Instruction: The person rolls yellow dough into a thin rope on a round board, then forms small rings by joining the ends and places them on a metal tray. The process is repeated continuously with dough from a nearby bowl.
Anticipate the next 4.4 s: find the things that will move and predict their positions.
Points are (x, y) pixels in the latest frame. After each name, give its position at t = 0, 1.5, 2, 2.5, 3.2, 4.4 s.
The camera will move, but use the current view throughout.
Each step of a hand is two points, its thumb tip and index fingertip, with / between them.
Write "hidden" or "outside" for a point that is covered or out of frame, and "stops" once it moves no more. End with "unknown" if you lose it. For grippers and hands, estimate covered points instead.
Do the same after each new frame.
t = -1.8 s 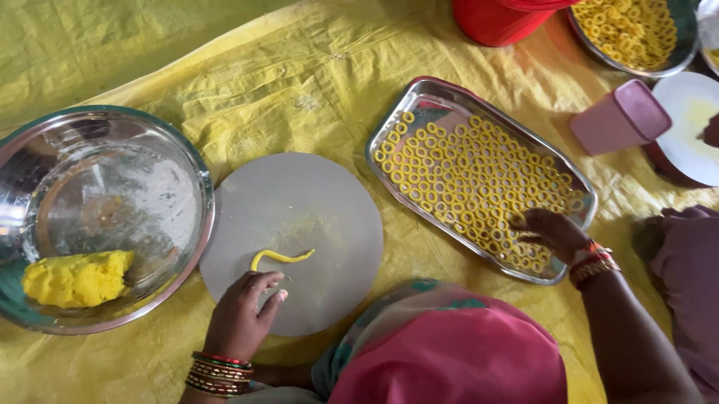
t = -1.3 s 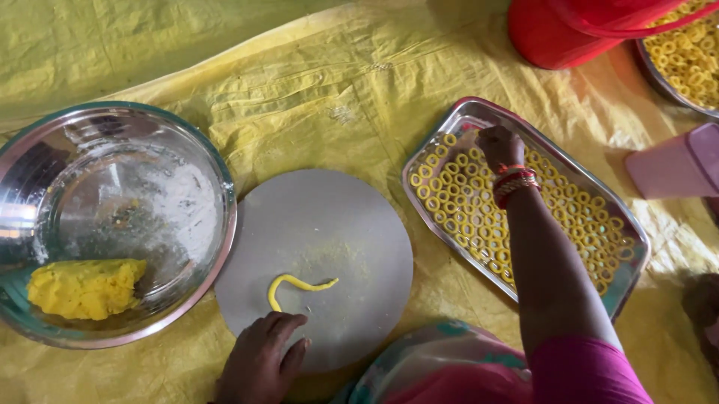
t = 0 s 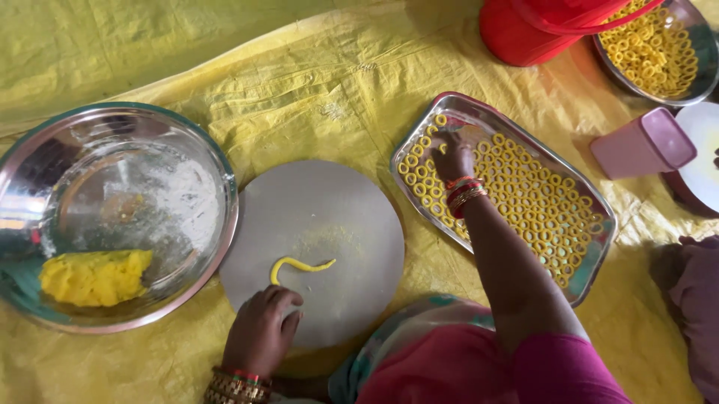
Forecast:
thin yellow dough rope: (294, 263) (309, 276) hidden hidden hidden hidden
left hand: (298, 314)/(295, 303) (277, 282)/(265, 290) (261, 286)/(257, 286) stops
right hand: (433, 151)/(434, 135) (344, 259)/(339, 254) (287, 243)/(292, 207) (293, 246)/(307, 212) (293, 271)/(296, 237) (300, 253)/(296, 223)

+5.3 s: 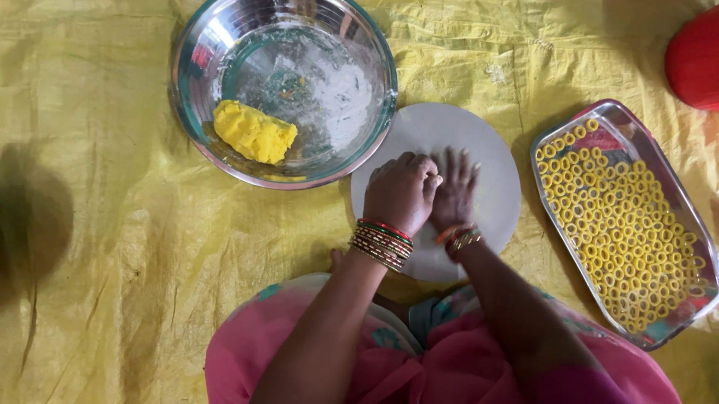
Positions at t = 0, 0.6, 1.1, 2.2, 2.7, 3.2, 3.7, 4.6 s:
right hand: (424, 184)/(435, 153) (430, 178)/(444, 142) (412, 204)/(423, 167) (420, 195)/(432, 162) (442, 178)/(458, 142) (421, 196)/(428, 163) (408, 208)/(420, 172) (462, 161)/(490, 136)

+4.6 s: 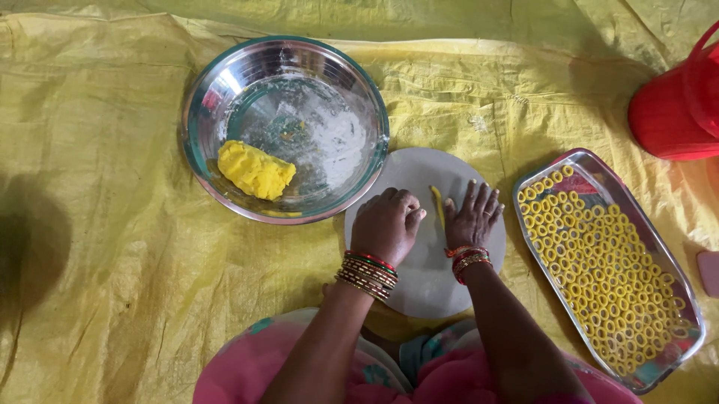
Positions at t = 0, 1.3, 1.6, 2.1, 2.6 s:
thin yellow dough rope: (438, 205) (425, 196) (443, 234) (438, 209) (455, 234)
left hand: (422, 211)/(413, 208) (424, 211)/(415, 206) (423, 214)/(413, 209) (430, 227)/(421, 217) (451, 242)/(447, 232)
right hand: (447, 201)/(471, 179) (438, 211)/(461, 184) (467, 196)/(486, 182) (458, 234)/(459, 230) (473, 239)/(459, 237)

